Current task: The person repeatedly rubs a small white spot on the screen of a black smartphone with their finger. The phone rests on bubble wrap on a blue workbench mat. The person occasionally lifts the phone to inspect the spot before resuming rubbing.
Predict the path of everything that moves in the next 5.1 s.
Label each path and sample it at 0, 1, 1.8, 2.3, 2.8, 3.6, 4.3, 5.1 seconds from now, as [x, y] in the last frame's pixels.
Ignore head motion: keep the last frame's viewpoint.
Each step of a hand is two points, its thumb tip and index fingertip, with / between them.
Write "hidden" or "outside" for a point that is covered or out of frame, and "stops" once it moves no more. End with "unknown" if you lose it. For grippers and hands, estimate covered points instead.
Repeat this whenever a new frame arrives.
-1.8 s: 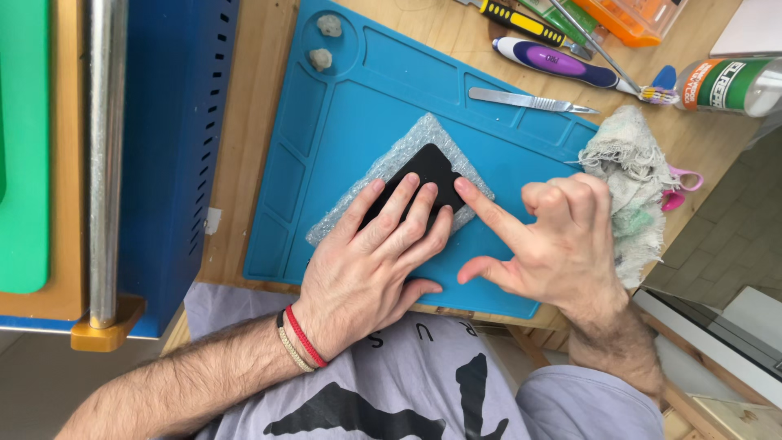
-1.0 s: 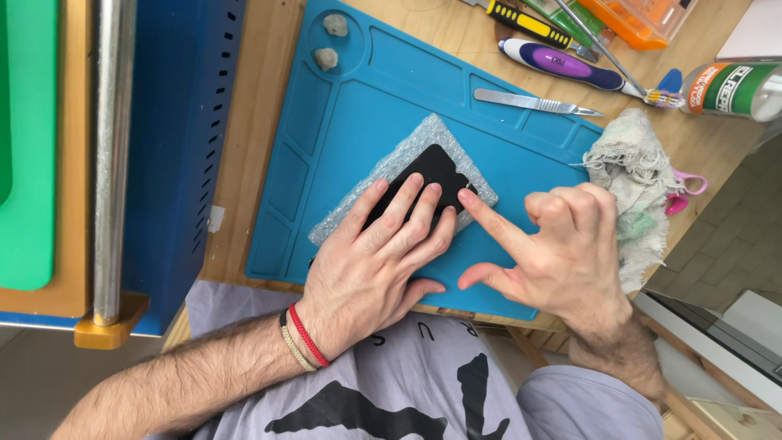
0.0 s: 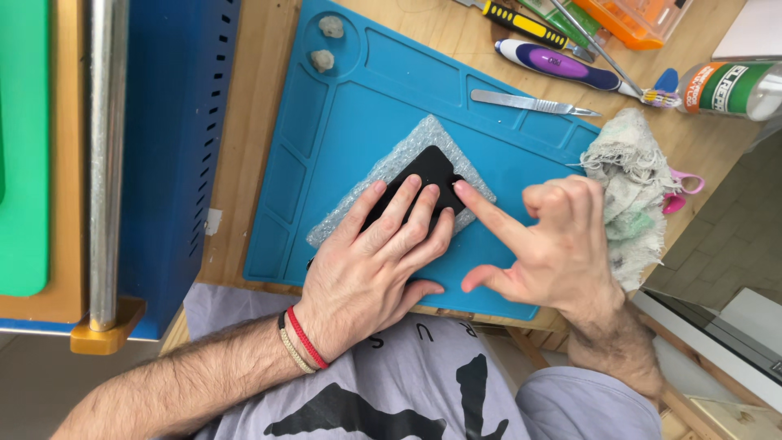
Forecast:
small white glue blob: hidden hidden [468, 191] [471, 195] hidden hidden [418, 257] [418, 263]
left hand: [449, 288]/[451, 211] [450, 285]/[451, 211] [451, 289]/[451, 213] [466, 291]/[448, 212] [445, 235]/[428, 215] [433, 367]/[453, 334] [429, 378]/[426, 354] [410, 287]/[387, 251]
right hand: [461, 294]/[463, 190] [454, 285]/[463, 193] [474, 201]/[474, 188] [473, 190]/[478, 182] [498, 167]/[503, 164] [461, 316]/[439, 263] [436, 374]/[434, 372] [431, 242]/[422, 246]

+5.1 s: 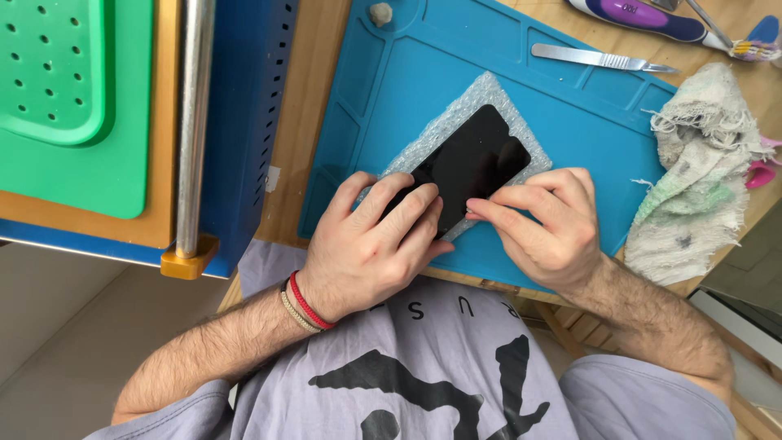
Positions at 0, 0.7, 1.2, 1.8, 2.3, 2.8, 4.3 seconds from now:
bubble wrap sheet: [458, 170] [463, 169] [476, 169] [469, 165] stops
small white glue blob: [468, 215] [557, 202] [629, 192] [535, 154] hidden hidden [579, 141]
left hand: [459, 239]/[436, 204] [476, 237]/[456, 161] [447, 242]/[513, 146] [533, 255]/[534, 193] [517, 232]/[523, 205] [521, 223]/[534, 198] [528, 255]/[534, 200]
right hand: [480, 198]/[471, 202] [615, 194]/[614, 188] [603, 191]/[624, 190] [530, 161]/[535, 156] [494, 274]/[530, 144] [489, 257]/[527, 145] [490, 270]/[552, 151]

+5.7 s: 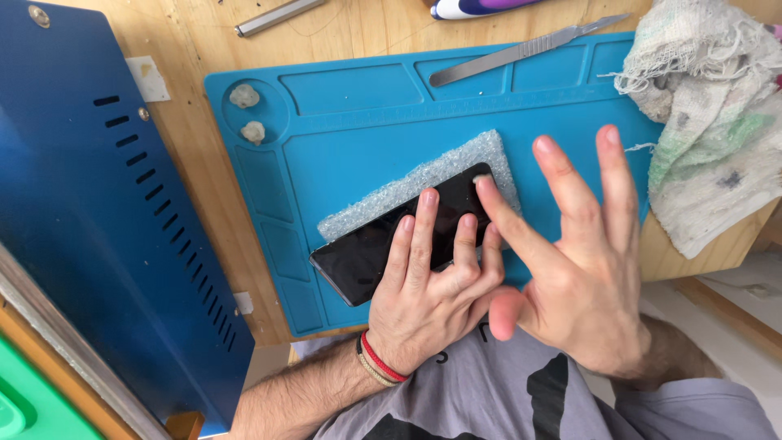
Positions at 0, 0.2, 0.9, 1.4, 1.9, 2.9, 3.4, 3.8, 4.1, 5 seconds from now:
small white glue blob: [478, 180] [482, 180] [485, 168] [469, 188] [460, 183] hidden hidden [462, 169] [468, 173] [490, 188]
left hand: [506, 289]/[500, 233] [509, 287]/[499, 231] [514, 290]/[502, 228] [509, 285]/[488, 224] [486, 264]/[480, 222] [471, 271]/[479, 234] [464, 268]/[471, 228] [473, 263]/[482, 229] [475, 264]/[483, 230] [512, 302]/[475, 231]
right hand: [497, 336]/[478, 189] [500, 338]/[481, 190] [492, 314]/[470, 179] [510, 336]/[477, 196] [499, 344]/[463, 184] [469, 342]/[456, 178] [455, 332]/[455, 163] [506, 325]/[458, 178] [499, 322]/[455, 176] [490, 183]/[508, 180]

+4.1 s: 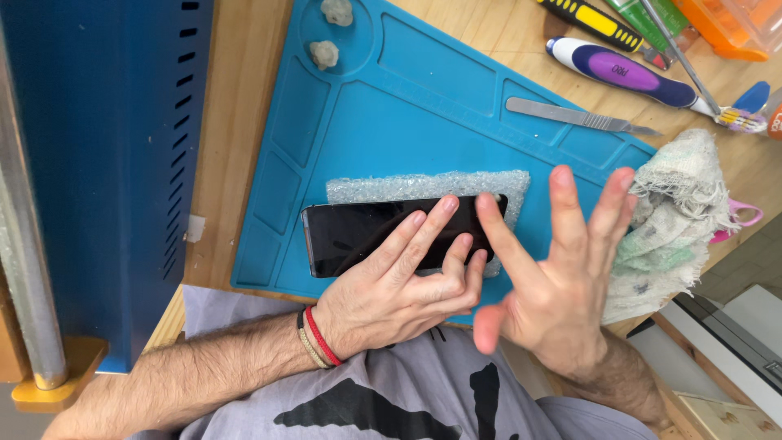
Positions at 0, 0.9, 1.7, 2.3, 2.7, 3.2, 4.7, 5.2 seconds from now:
small white glue blob: [502, 206] [516, 228] [489, 228] [470, 228] [470, 222] [482, 221] [493, 216] [493, 217]
left hand: [463, 288]/[482, 260] [481, 332]/[476, 258] [475, 320]/[464, 262] [464, 302]/[459, 265] [448, 281]/[459, 260] [463, 294]/[463, 261] [461, 279]/[466, 261] [473, 296]/[472, 261]
right hand: [478, 350]/[477, 201] [518, 224]/[536, 229] [465, 305]/[475, 219] [468, 279]/[472, 227] [450, 328]/[471, 223] [457, 370]/[469, 221] [472, 280]/[496, 217] [481, 268]/[495, 217]

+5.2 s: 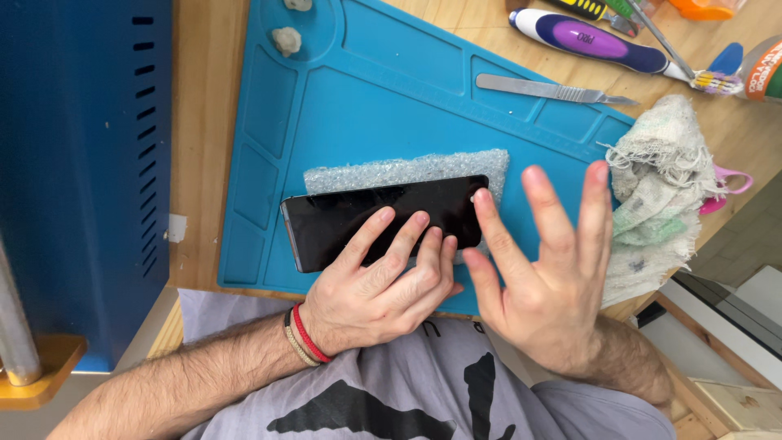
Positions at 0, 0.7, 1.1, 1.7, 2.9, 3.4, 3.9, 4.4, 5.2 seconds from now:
small white glue blob: [473, 198] [468, 233] [469, 232] [445, 214] hidden [439, 214] [446, 214] [438, 203] [438, 186]
left hand: [458, 278]/[455, 243] [453, 283]/[448, 239] [458, 288]/[452, 243] [441, 277]/[446, 250] [448, 276]/[444, 246] [450, 284]/[444, 242] [438, 266]/[441, 245] [447, 281]/[441, 245] [441, 263]/[444, 245]
right hand: [465, 250]/[475, 198] [473, 264]/[467, 239] [487, 268]/[470, 237] [455, 262]/[448, 218] [430, 352]/[438, 194] [430, 377]/[443, 210] [430, 392]/[443, 220] [424, 358]/[442, 190] [430, 329]/[445, 163]

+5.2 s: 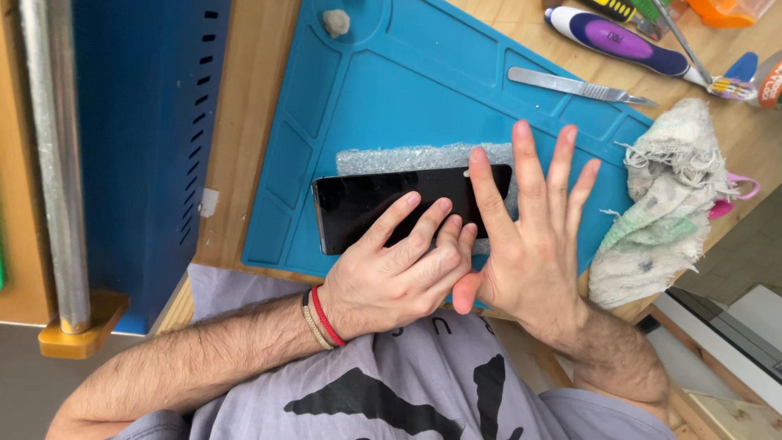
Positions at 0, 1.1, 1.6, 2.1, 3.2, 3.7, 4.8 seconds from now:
small white glue blob: [467, 174] [460, 209] [464, 204] [469, 196] [461, 191] [459, 181] [463, 205]
left hand: [465, 248]/[468, 231] [464, 278]/[459, 231] [470, 283]/[463, 230] [473, 283]/[463, 236] [469, 281]/[463, 234] [459, 279]/[468, 237] [468, 279]/[464, 232]
right hand: [454, 308]/[472, 153] [437, 359]/[458, 214] [450, 360]/[460, 211] [449, 351]/[461, 203] [456, 342]/[461, 198] [459, 320]/[459, 181] [475, 201]/[470, 202]

